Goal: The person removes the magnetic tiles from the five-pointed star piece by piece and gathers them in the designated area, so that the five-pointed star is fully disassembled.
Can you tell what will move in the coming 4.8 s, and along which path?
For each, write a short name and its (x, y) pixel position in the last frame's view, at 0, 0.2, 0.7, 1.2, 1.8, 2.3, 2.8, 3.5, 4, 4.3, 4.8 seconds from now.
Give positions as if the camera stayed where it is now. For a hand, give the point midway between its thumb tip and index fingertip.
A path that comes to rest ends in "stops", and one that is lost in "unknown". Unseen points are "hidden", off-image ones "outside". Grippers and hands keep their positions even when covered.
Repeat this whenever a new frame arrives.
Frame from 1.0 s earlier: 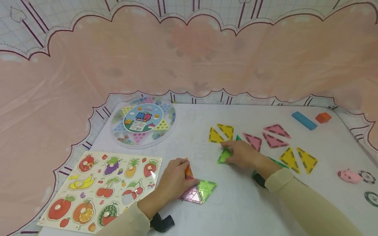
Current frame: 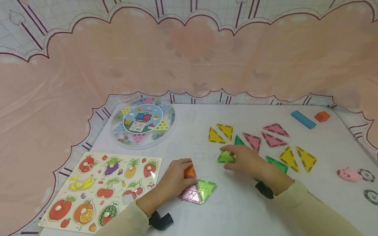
orange triangle tile: (190, 172) (191, 172) (190, 173) (197, 178) (198, 178) (197, 179) (197, 179) (197, 180) (194, 163) (194, 160) (198, 160)
light green triangle tile: (206, 189) (206, 189) (205, 190) (216, 196) stops
light pink triangle tile: (192, 195) (192, 195) (193, 195) (205, 204) stops
red triangle tile: hidden hidden (183, 190) (192, 195) (192, 195) (192, 196) stops
left hand: (192, 172) (192, 171) (191, 172) (191, 176) (194, 175) (193, 176) (191, 176) (192, 177) (189, 161) (192, 159) (198, 162)
right hand: (217, 158) (215, 169) (205, 194) (203, 199) stops

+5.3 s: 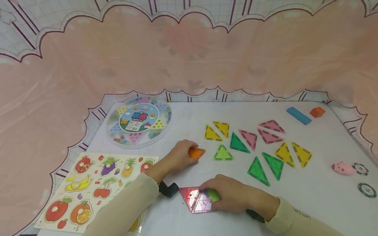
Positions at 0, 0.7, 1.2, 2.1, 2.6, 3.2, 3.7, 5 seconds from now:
orange triangle tile: (196, 153) (203, 147) stops
light green triangle tile: (214, 195) (213, 195) (213, 195) (216, 193) (218, 192) (217, 192) (217, 192) (222, 195)
red triangle tile: (190, 196) (189, 196) (189, 196) (192, 194) (196, 192) (197, 190) stops
left hand: (195, 154) (201, 147) (202, 144) (194, 160) (196, 182) (198, 190) stops
right hand: (199, 199) (199, 199) (200, 199) (202, 196) (213, 190) stops

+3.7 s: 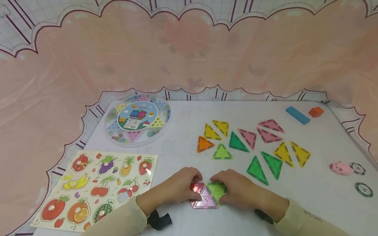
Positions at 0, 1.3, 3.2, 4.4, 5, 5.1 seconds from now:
light green triangle tile: (217, 191) (221, 194) (234, 166) stops
right hand: (210, 191) (210, 192) (231, 163) (218, 175) (208, 186) (207, 188)

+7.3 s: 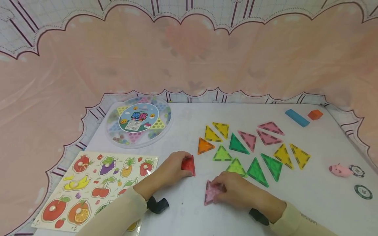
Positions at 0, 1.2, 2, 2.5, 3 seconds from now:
light pink triangle tile: (212, 193) (211, 187) (209, 175) stops
red triangle tile: (189, 165) (188, 157) stops
left hand: (189, 165) (187, 156) unknown
right hand: (207, 192) (208, 186) (210, 171) (203, 174) (199, 177)

